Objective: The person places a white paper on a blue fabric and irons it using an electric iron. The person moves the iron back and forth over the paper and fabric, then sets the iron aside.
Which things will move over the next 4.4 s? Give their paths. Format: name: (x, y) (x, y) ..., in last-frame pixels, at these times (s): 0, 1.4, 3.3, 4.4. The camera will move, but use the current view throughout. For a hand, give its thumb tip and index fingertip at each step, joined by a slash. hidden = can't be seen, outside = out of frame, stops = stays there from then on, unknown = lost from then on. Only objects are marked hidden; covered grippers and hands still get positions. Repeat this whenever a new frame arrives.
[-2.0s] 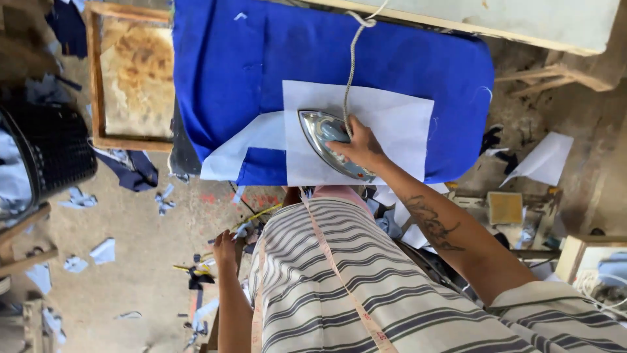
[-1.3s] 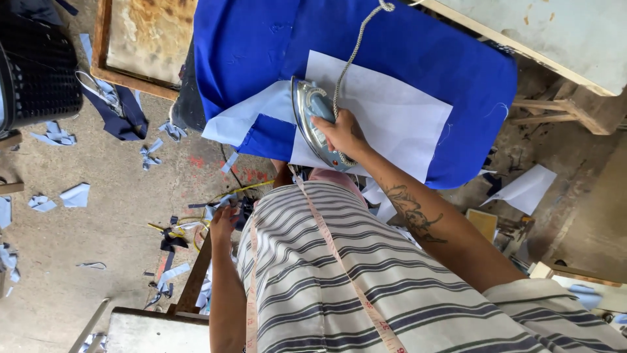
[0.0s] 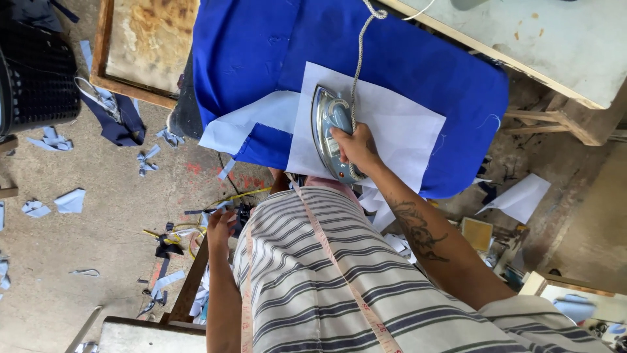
blue and chrome electric iron: (336, 132) (441, 137) (407, 158) (342, 155)
left hand: (228, 211)/(222, 208) (253, 213)/(242, 210) (195, 326)/(174, 346) (207, 334)/(169, 340)
right hand: (331, 128)/(340, 151) (444, 138)/(442, 151) (415, 173)/(430, 167) (352, 162)/(364, 159)

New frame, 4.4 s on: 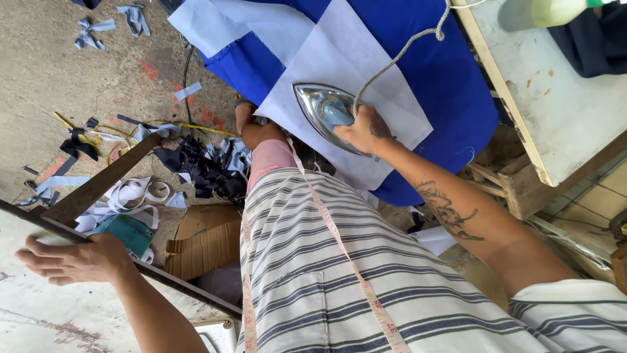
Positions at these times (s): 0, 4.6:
blue and chrome electric iron: (331, 117) (432, 142)
right hand: (338, 130)/(351, 131) (440, 149)/(450, 154)

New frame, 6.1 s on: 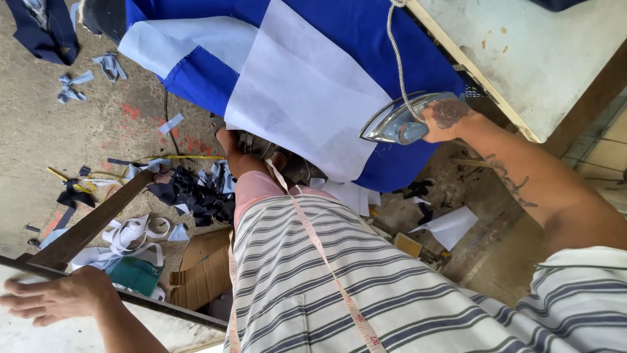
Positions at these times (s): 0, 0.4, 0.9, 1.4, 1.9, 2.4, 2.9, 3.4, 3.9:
blue and chrome electric iron: (407, 120) (388, 124) (338, 131) (278, 98) (245, 71) (249, 66) (252, 56) (249, 51) (255, 38)
left hand: (73, 287)/(7, 287) (70, 285)/(7, 282) (71, 287)/(11, 282) (71, 283)/(7, 283) (41, 252)/outside (48, 263)/(4, 280) (46, 264)/(8, 278) (40, 263)/(4, 275) (43, 264)/(2, 279)
right hand: (421, 136)/(434, 130) (399, 140)/(409, 135) (347, 148)/(360, 142) (286, 109)/(298, 112) (251, 81)/(259, 95) (255, 68)/(262, 81) (259, 56)/(263, 67) (255, 47)/(260, 57) (261, 37)/(267, 48)

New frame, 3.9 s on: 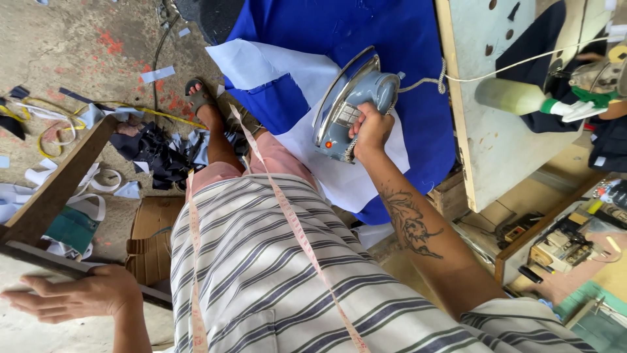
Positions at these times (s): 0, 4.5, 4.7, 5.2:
blue and chrome electric iron: (355, 105) (368, 183) (360, 185) (375, 169)
right hand: (360, 106)/(363, 121) (375, 202)/(378, 193) (367, 200)/(370, 194) (376, 173)/(379, 183)

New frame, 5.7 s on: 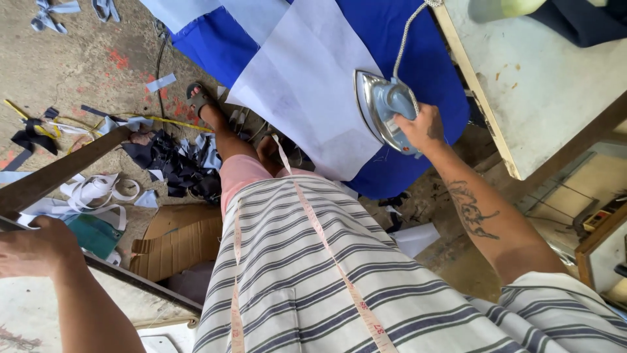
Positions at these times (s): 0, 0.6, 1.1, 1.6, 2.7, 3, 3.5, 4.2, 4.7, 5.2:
blue and chrome electric iron: (388, 111) (353, 146) (333, 134) (337, 114) (331, 134) (322, 123) (309, 85) (347, 132) (388, 128) (389, 88)
right hand: (395, 116)/(406, 124) (363, 165)/(364, 153) (342, 150)/(353, 145) (339, 123)/(349, 141) (330, 142)/(342, 151) (319, 128)/(332, 135) (308, 89)/(322, 92) (350, 146)/(361, 150) (391, 136)/(401, 139) (389, 91)/(402, 97)

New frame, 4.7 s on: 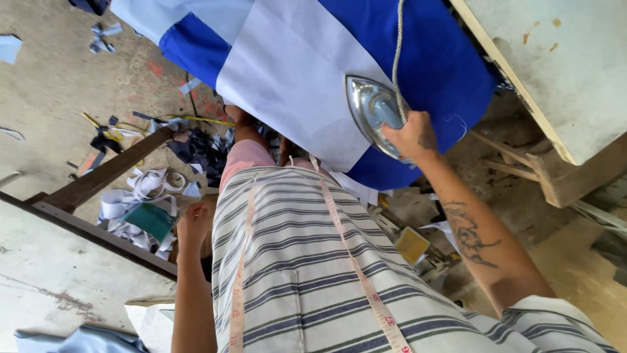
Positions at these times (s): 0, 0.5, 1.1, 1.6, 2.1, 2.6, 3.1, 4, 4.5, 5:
blue and chrome electric iron: (376, 115) (360, 72) outside outside outside outside stops
white paper sheet: (299, 78) (299, 78) (299, 78) (299, 78) (299, 78) (299, 78) (293, 73) outside hidden hidden
light blue fabric piece: (186, 10) (186, 10) (186, 10) (186, 10) (186, 10) (186, 10) (186, 10) outside outside hidden
left hand: (209, 204)/(205, 202) (160, 129)/(162, 121) outside outside (51, 128)/(48, 111) (88, 116)/(98, 115) (107, 120)/(117, 116) (22, 83)/(37, 80) outside outside
right hand: (379, 124)/(392, 125) (363, 76)/(380, 81) outside/(113, 23) outside outside outside (300, 43)/(331, 7) outside unknown

